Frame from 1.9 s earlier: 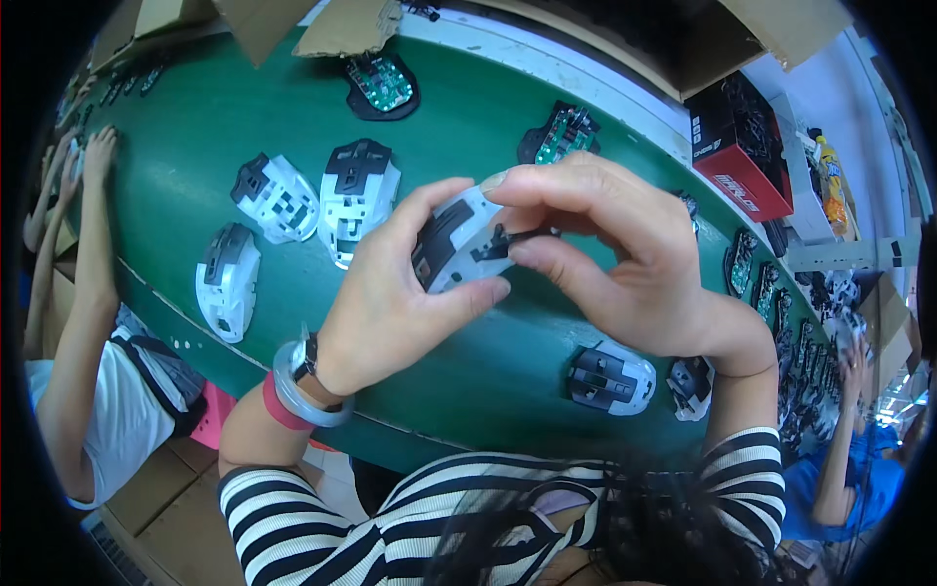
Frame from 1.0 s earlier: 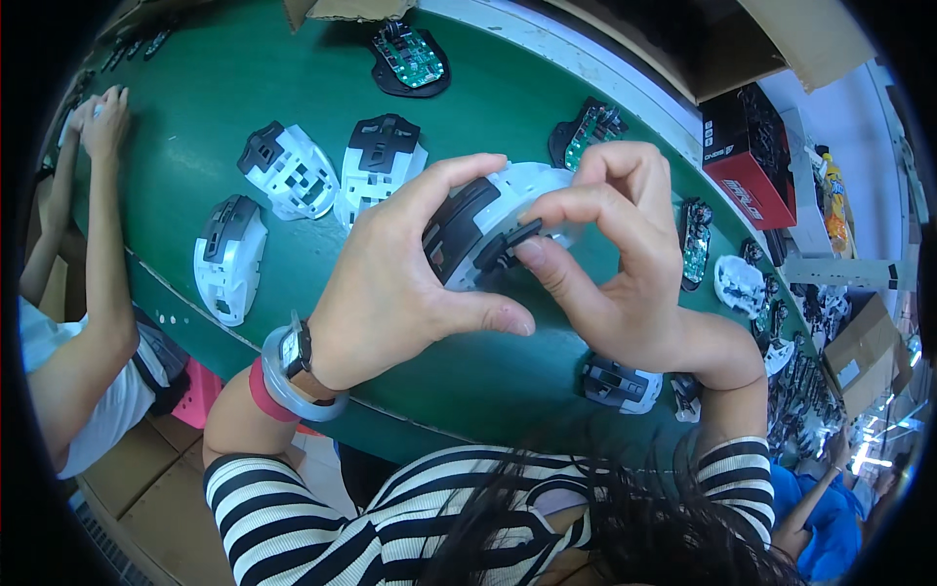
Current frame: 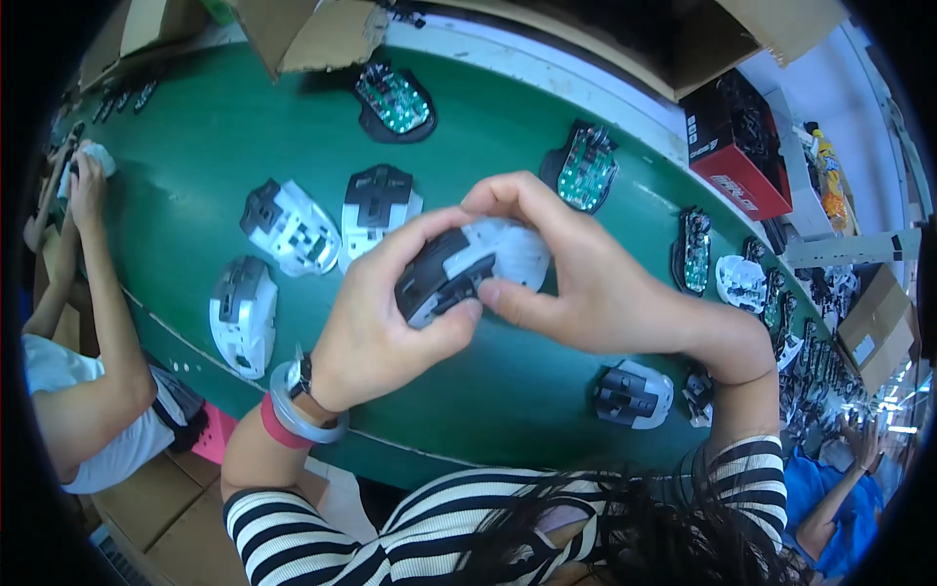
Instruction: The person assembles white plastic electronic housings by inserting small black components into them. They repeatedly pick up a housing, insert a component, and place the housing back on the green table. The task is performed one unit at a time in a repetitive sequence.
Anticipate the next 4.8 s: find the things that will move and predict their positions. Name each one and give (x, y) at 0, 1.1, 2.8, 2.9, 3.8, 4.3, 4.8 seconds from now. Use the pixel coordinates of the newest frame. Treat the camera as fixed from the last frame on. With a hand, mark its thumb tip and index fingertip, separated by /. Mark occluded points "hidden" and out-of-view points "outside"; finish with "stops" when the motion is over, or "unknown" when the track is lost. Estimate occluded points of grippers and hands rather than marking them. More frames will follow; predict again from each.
white mouse housing: (471, 268) (530, 392) stops
white mouse housing: (379, 212) (347, 234) (384, 259) (384, 261) (365, 251) (346, 245) (317, 234)
small black plastic insert: hidden hidden (393, 261) (391, 261) (375, 248) (343, 246) (349, 232)
left hand: (474, 309)/(467, 220) (300, 234)/(375, 196) (395, 295)/(395, 200) (391, 291)/(392, 200) (355, 279)/(345, 199) (358, 264)/(354, 186) (320, 250)/(307, 185)
right hand: (489, 287)/(481, 207) (630, 61)/(629, 57) (454, 272)/(412, 236) (453, 273)/(408, 239) (406, 279)/(401, 198) (406, 256)/(365, 231) (356, 259)/(333, 224)

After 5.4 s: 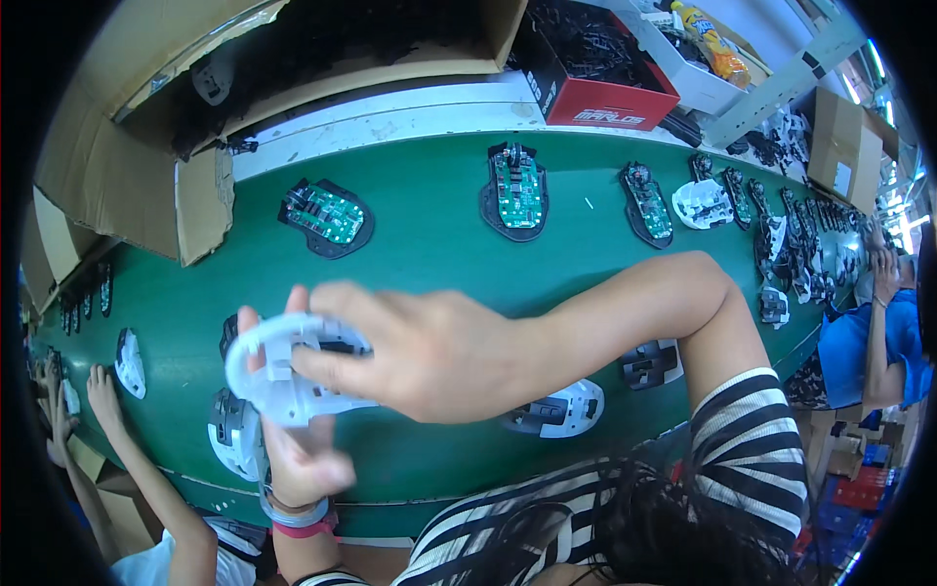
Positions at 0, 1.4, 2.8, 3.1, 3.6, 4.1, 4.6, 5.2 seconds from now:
white mouse housing: (300, 366) (294, 378) (379, 443) stops
white mouse housing: (234, 334) (234, 334) (234, 334) (234, 334) (260, 369) (294, 365) (287, 354) (281, 351)
small black plastic insert: hidden hidden hidden hidden hidden (421, 77) (271, 369) (267, 363)
left hand: (329, 410)/(279, 322) (357, 405)/(303, 315) (377, 434)/(404, 418) (262, 369)/(300, 330) (260, 431)/(263, 308) (269, 401)/(302, 335) (279, 399)/(275, 318) (277, 404)/(231, 313)
right hand: (356, 383)/(309, 354) (322, 363)/(300, 349) (403, 71)/(409, 75) (405, 43)/(403, 58) (382, 57)/(392, 45) (422, 85)/(419, 70) (307, 363)/(273, 359) (295, 355)/(286, 339)

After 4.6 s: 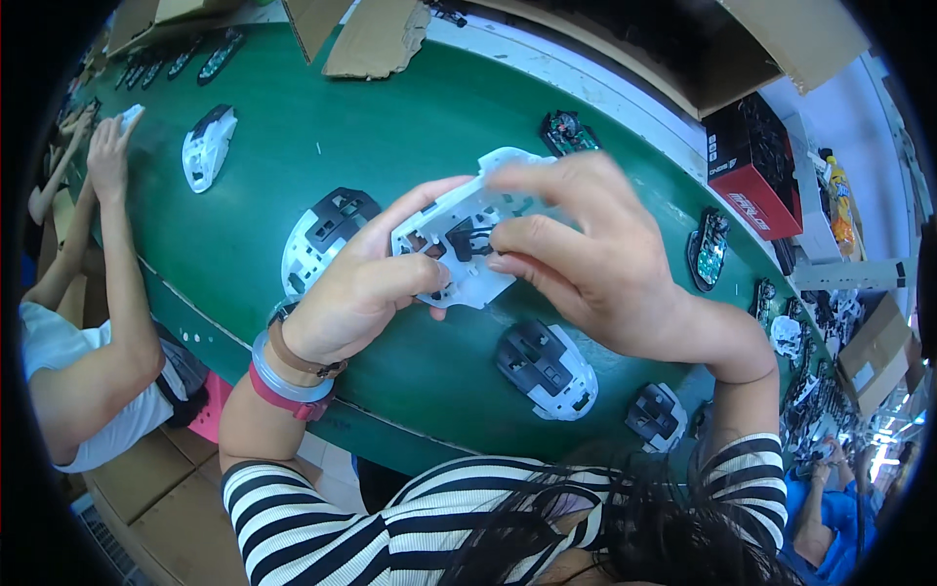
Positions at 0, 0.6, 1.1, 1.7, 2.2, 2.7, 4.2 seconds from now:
white mouse housing: (468, 234) (493, 228) (486, 259) (456, 252) (465, 262) (419, 256) (429, 228)
small black plastic insert: (470, 239) (484, 231) (498, 261) (461, 250) (471, 257) (444, 249) (413, 220)
left hand: (448, 274)/(477, 193) (489, 279)/(447, 155) (496, 325)/(457, 177) (445, 268)/(441, 196) (468, 280)/(448, 166) (443, 261)/(438, 194) (385, 240)/(447, 189)
right hand: (511, 257)/(499, 231) (523, 242)/(541, 223) (540, 287)/(559, 275) (509, 282)/(523, 267) (497, 282)/(512, 213) (510, 274)/(461, 258) (772, 146)/(782, 143)

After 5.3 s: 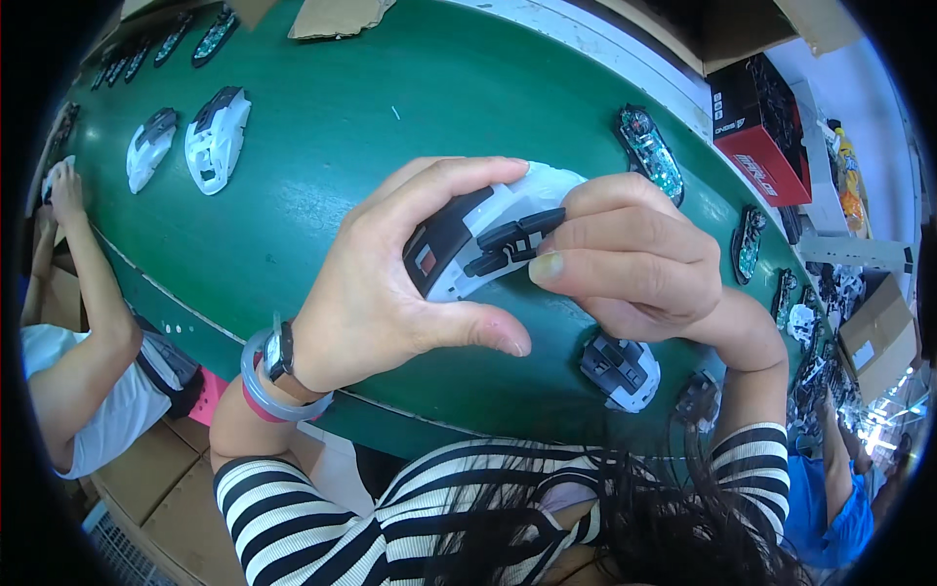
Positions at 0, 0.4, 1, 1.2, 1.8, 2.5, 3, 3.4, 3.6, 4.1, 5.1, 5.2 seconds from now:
white mouse housing: (486, 227) (466, 239) (468, 230) (467, 235) (539, 347) (564, 372) stops
white mouse housing: (356, 263) (356, 263) (356, 263) (356, 263) (356, 263) (324, 253) (404, 194) (373, 183) (391, 189) (403, 183) (349, 187) (359, 199)
black side-button strip: (514, 242) (508, 250) (478, 247) (472, 250) hidden hidden hidden hidden hidden hidden hidden hidden
small black plastic insert: hidden hidden hidden hidden hidden hidden (593, 20) (587, 73) (569, 82) (456, 151) (363, 181) (372, 196)
left hand: (519, 369)/(507, 172) (509, 345)/(492, 180) (483, 290)/(481, 180) (477, 287)/(482, 187) (483, 387)/(577, 348) (334, 286)/(331, 211) (309, 133)/(417, 130) (324, 159)/(379, 122) (353, 165)/(400, 125) (330, 134)/(409, 116) (340, 204)/(358, 108) (340, 210)/(356, 112)
right hand: (548, 276)/(538, 263) (536, 262)/(522, 230) (506, 251)/(486, 169) (495, 252)/(483, 162) (544, 396)/(570, 291) outside (596, 18)/(592, 18) (608, 51)/(615, 55) (577, 57)/(596, 63) (505, 193)/(492, 170) (411, 232)/(397, 156) (398, 226)/(394, 112)

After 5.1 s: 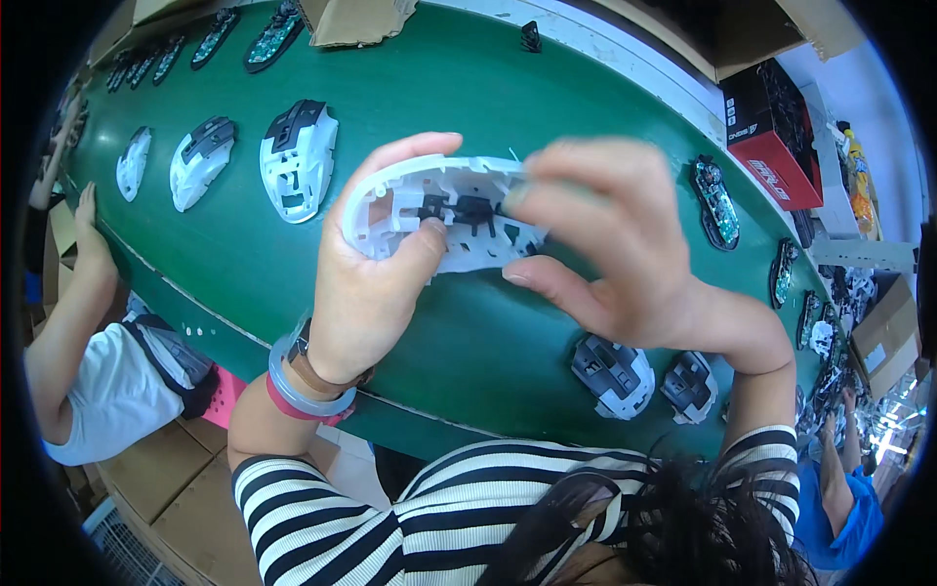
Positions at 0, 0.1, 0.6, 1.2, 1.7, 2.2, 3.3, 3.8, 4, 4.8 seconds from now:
white mouse housing: (444, 215) (461, 228) (424, 226) (445, 208) (482, 214) (401, 193) (409, 189) (546, 342) stops
white mouse housing: (297, 161) (297, 161) (297, 161) (297, 161) (297, 161) (297, 161) (297, 161) (297, 161) (297, 161) (366, 203)
small black plastic insert: (458, 211) (469, 225) (422, 222) (406, 211) (425, 241) hidden hidden hidden hidden hidden
black side-button strip: hidden hidden hidden hidden hidden (435, 201) (417, 218) hidden hidden hidden
small black plastic insert: (530, 37) (530, 37) (530, 37) (530, 37) (530, 37) (530, 37) (530, 37) (530, 37) (511, 56) (397, 197)
left hand: (439, 231)/(455, 145) (441, 237)/(456, 149) (430, 238)/(433, 151) (388, 230)/(385, 148) (415, 268)/(447, 158) (377, 142)/(457, 167) (436, 234)/(435, 135) (468, 348)/(555, 308) (304, 193)/(387, 164) (436, 269)/(424, 107)
right hand: (511, 259)/(515, 200) (500, 254)/(509, 160) (489, 245)/(475, 193) (674, 168)/(676, 113) (791, 118)/(793, 112) (471, 198)/(445, 165) (448, 211)/(436, 120) (579, 82)/(591, 49) (554, 48)/(555, 36) (443, 201)/(409, 154)

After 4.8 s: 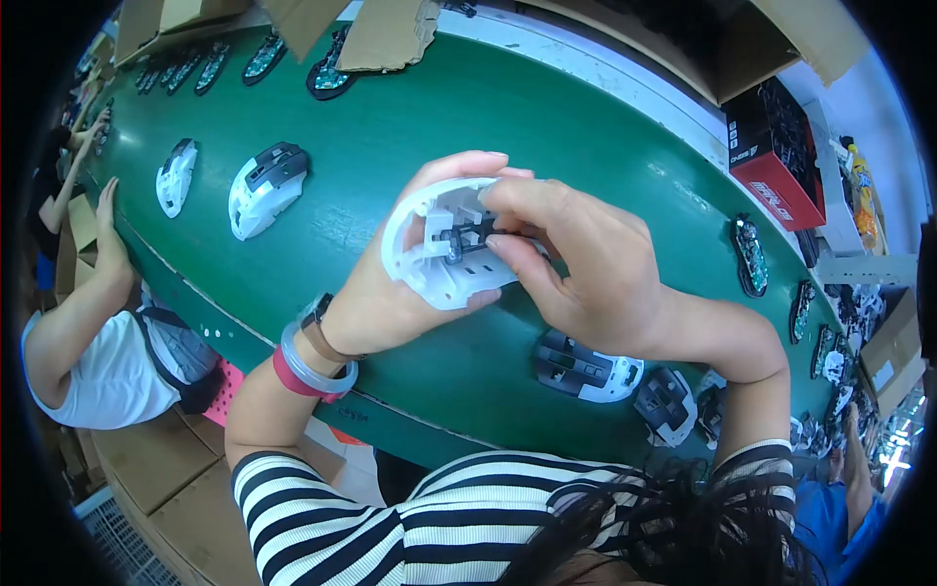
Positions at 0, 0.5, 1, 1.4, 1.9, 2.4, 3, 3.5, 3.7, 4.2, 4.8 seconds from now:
white mouse housing: (451, 242) (449, 239) (438, 230) (430, 236) (417, 237) (443, 208) (457, 209) (410, 179) (411, 203) (396, 188) (382, 204)
small black plastic insert: (471, 236) (456, 241) (458, 226) (452, 231) (420, 231) (446, 216) (463, 214) hidden hidden hidden hidden
black side-button strip: hidden hidden hidden hidden hidden hidden (490, 141) (509, 161) (426, 191) (396, 198) (399, 218)
left hand: (500, 302)/(496, 153) (474, 294)/(476, 156) (455, 238)/(447, 169) (438, 237)/(441, 174) (407, 236)/(408, 162) (402, 216)/(433, 154) (453, 287)/(449, 150) (408, 216)/(429, 142) (398, 199)/(445, 152) (390, 220)/(446, 159) (416, 237)/(421, 159)
right hand: (511, 242)/(493, 201) (501, 268)/(478, 209) (503, 243)/(470, 192) (485, 259)/(459, 219) (657, 142)/(656, 104) (786, 129)/(789, 120) (526, 159)/(546, 136) (535, 158)/(505, 122) (471, 193)/(428, 169) (468, 230)/(412, 223) (432, 235)/(391, 181)

